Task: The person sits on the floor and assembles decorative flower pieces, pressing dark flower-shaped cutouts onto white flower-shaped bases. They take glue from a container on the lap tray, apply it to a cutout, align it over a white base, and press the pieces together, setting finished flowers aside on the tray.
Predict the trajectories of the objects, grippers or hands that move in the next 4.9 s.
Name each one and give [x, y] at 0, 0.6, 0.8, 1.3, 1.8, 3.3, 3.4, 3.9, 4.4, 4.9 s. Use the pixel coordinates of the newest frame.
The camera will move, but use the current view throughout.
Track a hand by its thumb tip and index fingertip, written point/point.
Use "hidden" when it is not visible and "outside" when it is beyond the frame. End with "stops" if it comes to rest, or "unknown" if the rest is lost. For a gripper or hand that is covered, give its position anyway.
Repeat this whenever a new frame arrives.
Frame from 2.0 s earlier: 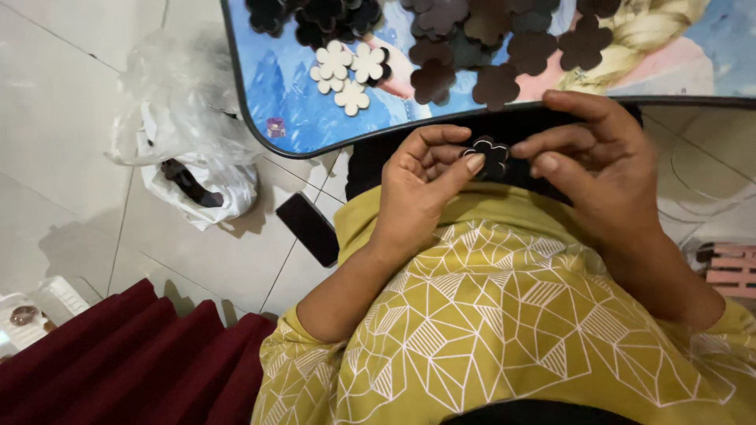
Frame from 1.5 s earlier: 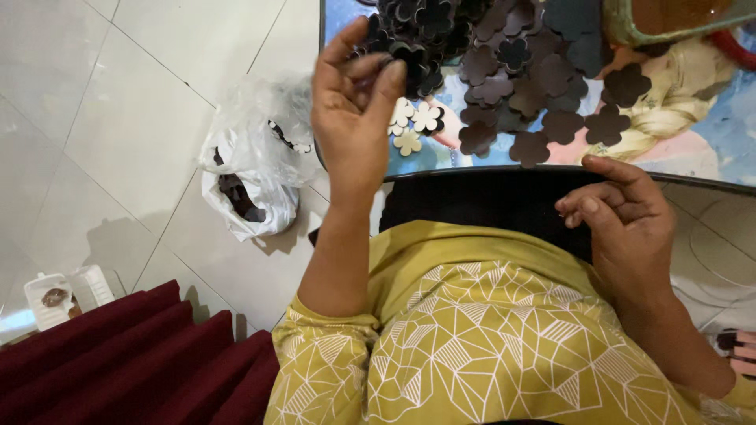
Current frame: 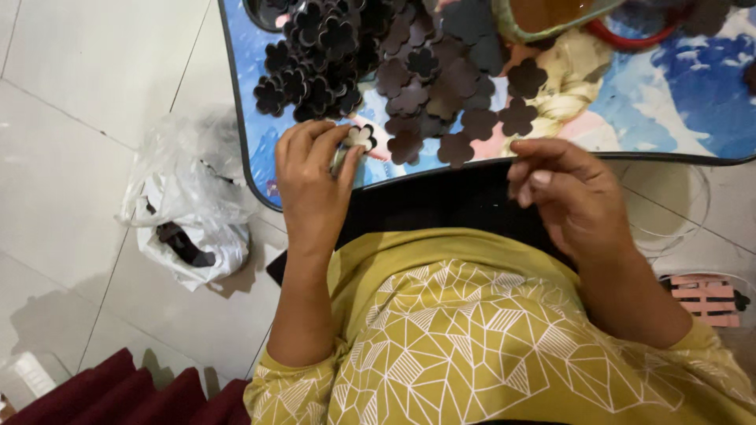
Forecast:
white flower cutout with black reverse: [360, 138] [356, 94] [360, 88] [352, 80] [349, 92] [459, 156] [462, 159] [470, 166] [467, 169] [473, 174]
left hand: [357, 150]/[345, 128] [349, 115]/[342, 104] [355, 113]/[350, 100] [349, 109]/[342, 96] [343, 121]/[338, 99] [442, 166]/[443, 126] [446, 167]/[446, 127] [455, 172]/[460, 137] [455, 174]/[460, 137] [457, 176]/[464, 142]
right hand: [539, 179]/[521, 148] [501, 58]/outside [495, 50]/outside [481, 40]/outside [512, 82]/outside [527, 149]/[504, 131] [518, 146]/[504, 127] [505, 181]/[488, 168] [507, 168]/[473, 164] [521, 166]/[527, 157]

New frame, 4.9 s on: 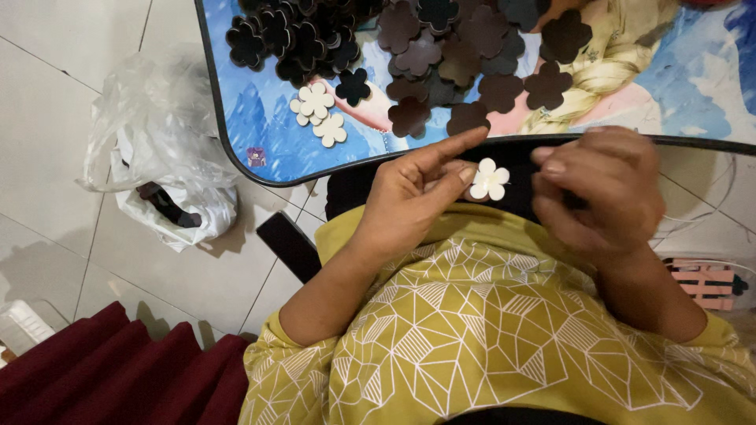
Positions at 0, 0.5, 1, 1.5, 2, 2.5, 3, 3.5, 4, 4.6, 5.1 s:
white flower cutout with black reverse: [489, 179] [500, 194] [567, 146] [553, 153] [514, 184] [491, 196] [486, 194] [484, 190] stops
dark brown flower cutout: [409, 117] [409, 117] [409, 117] [416, 126] [480, 179] [482, 193] [485, 193] [486, 185] stops
left hand: [469, 175]/[480, 133] [482, 182]/[498, 146] [391, 118]/[382, 95] [412, 138]/[405, 120] [460, 174]/[482, 152] [449, 170]/[488, 166] [449, 171]/[488, 167] [486, 208]/[487, 156] [480, 200]/[487, 159] [483, 201]/[486, 156] [481, 199]/[482, 148]
right hand: [544, 169]/[554, 167] [522, 190]/[558, 177] [591, 154]/[639, 119] [579, 155]/[617, 124] [535, 179]/[552, 134] [515, 192]/[526, 141] [507, 191]/[521, 138] [503, 189]/[517, 136] [502, 192]/[516, 141] [507, 190]/[517, 139] [503, 190]/[518, 135]

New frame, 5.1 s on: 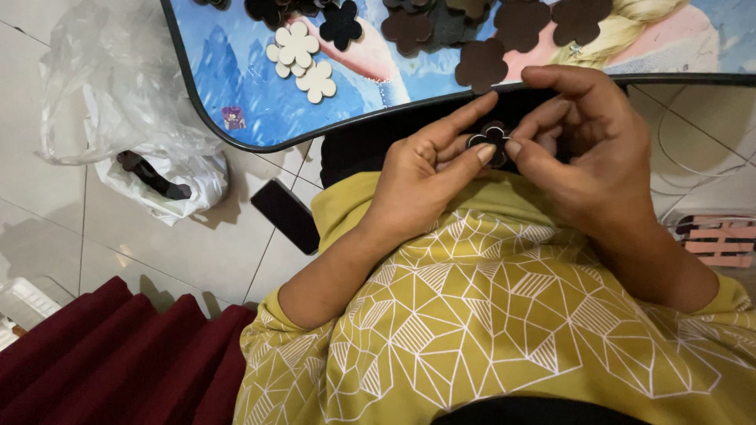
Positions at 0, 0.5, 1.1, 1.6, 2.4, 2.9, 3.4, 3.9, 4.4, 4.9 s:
white flower cutout with black reverse: [489, 145] [484, 143] [488, 144] [495, 149] [514, 124] [519, 125] [515, 127] [515, 126] [508, 135] [506, 135]
dark brown flower cutout: [490, 143] [485, 142] [490, 141] [497, 146] [514, 126] [517, 129] [514, 131] [514, 130] [507, 137] [506, 137]
left hand: [489, 154]/[492, 96] [482, 151]/[482, 90] [486, 154]/[482, 90] [488, 160]/[481, 86] [501, 143]/[477, 65] [494, 140]/[472, 65] [493, 142]/[470, 64] [492, 142]/[470, 65] [494, 141]/[468, 64] [494, 134]/[470, 63]
right hand: [514, 143]/[535, 78] [512, 152]/[540, 81] [509, 148]/[535, 80] [518, 149]/[533, 81] [528, 129]/[558, 65] [533, 126]/[565, 69] [526, 125]/[559, 67] [525, 122]/[565, 59] [526, 133]/[565, 58] [519, 130]/[555, 66]

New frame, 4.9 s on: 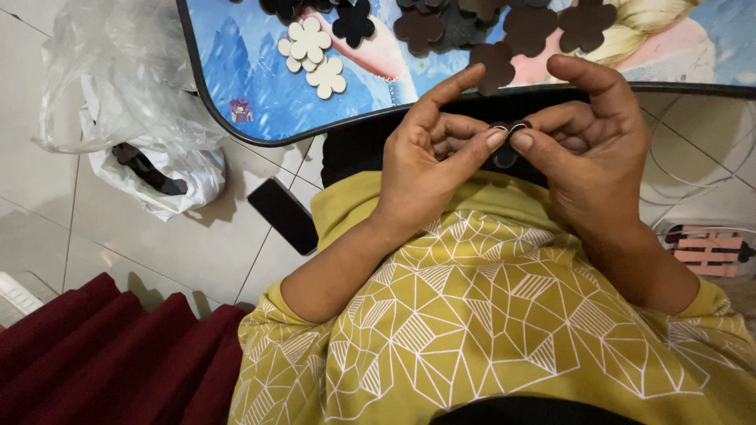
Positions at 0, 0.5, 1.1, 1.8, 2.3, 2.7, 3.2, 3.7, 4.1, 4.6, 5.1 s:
white flower cutout with black reverse: [507, 141] [506, 138] [508, 142] [499, 142] [477, 116] outside hidden hidden hidden hidden hidden
dark brown flower cutout: [507, 143] [505, 141] [507, 144] [499, 145] [478, 118] outside hidden hidden hidden hidden hidden
left hand: [496, 140]/[475, 68] [474, 122]/[472, 71] [495, 157]/[484, 90] [486, 145]/[480, 98] [460, 114]/[446, 68] outside outside unknown
right hand: [520, 136]/[557, 75] [521, 131]/[558, 73] [524, 138]/[552, 74] [501, 168]/[536, 74] [511, 177]/[563, 64] [527, 150]/[545, 80] outside outside outside outside outside

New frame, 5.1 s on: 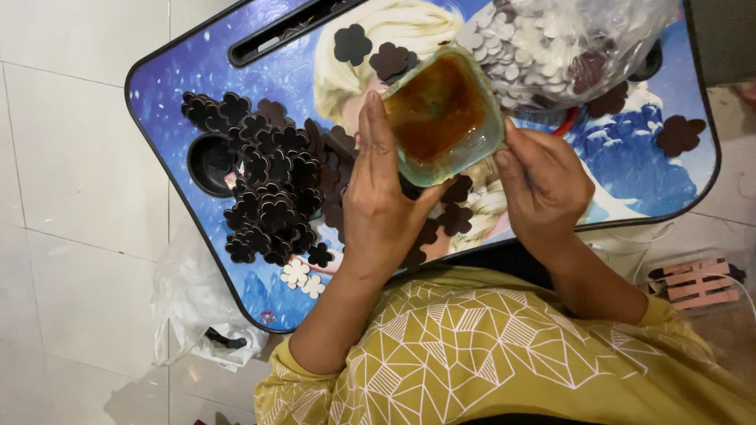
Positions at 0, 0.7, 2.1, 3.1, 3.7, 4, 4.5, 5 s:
pale green glue container: [442, 116] [440, 113] [444, 113] [447, 112] [450, 107] [451, 113] [449, 117] [443, 92]
left hand: [447, 182]/[368, 98] [445, 181]/[360, 96] [453, 179]/[365, 102] [456, 184]/[364, 109] [462, 183]/[371, 104] [459, 186]/[368, 119] [454, 189]/[362, 119] [458, 208]/[316, 127]
right hand: [501, 151]/[512, 124] [526, 149]/[517, 128] [558, 140]/[547, 110] [551, 150]/[536, 120] [522, 145]/[521, 112] [537, 144]/[526, 116] [550, 135]/[546, 99] [604, 126]/[597, 112]

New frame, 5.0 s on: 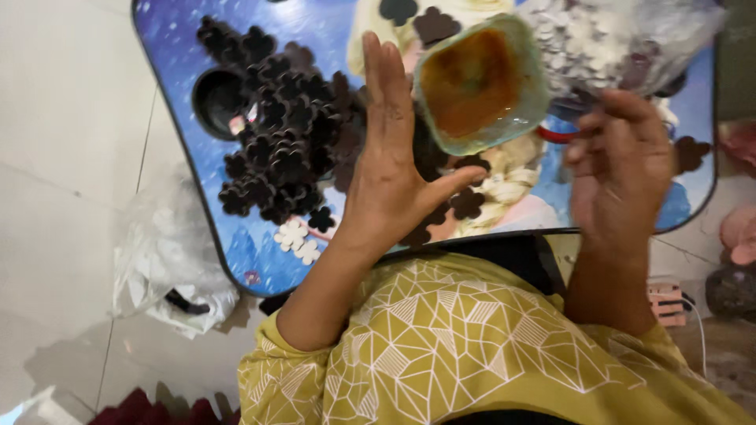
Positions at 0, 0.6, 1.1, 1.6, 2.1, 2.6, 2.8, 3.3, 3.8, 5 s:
white flower cutout: [292, 233] [292, 233] [292, 233] [253, 221] [242, 223] [211, 225] [246, 224] [363, 189] [390, 193] [396, 195]
left hand: [480, 172]/[381, 36] [279, 250]/[263, 239] [271, 239]/[234, 222] [245, 229]/[233, 225] [227, 229]/[221, 220] [197, 236]/[179, 217] [225, 231]/[209, 208] [342, 197]/[331, 160] [358, 201]/[358, 157] [363, 195]/[361, 152]
right hand: [616, 124]/[612, 110] [559, 153]/[556, 130] [430, 157]/[458, 82] [381, 150]/[404, 65] [382, 149]/[415, 70] [393, 171]/[435, 88] [392, 198]/[448, 117] [416, 233]/[445, 165] [402, 205]/[374, 198] [439, 201]/[408, 192]

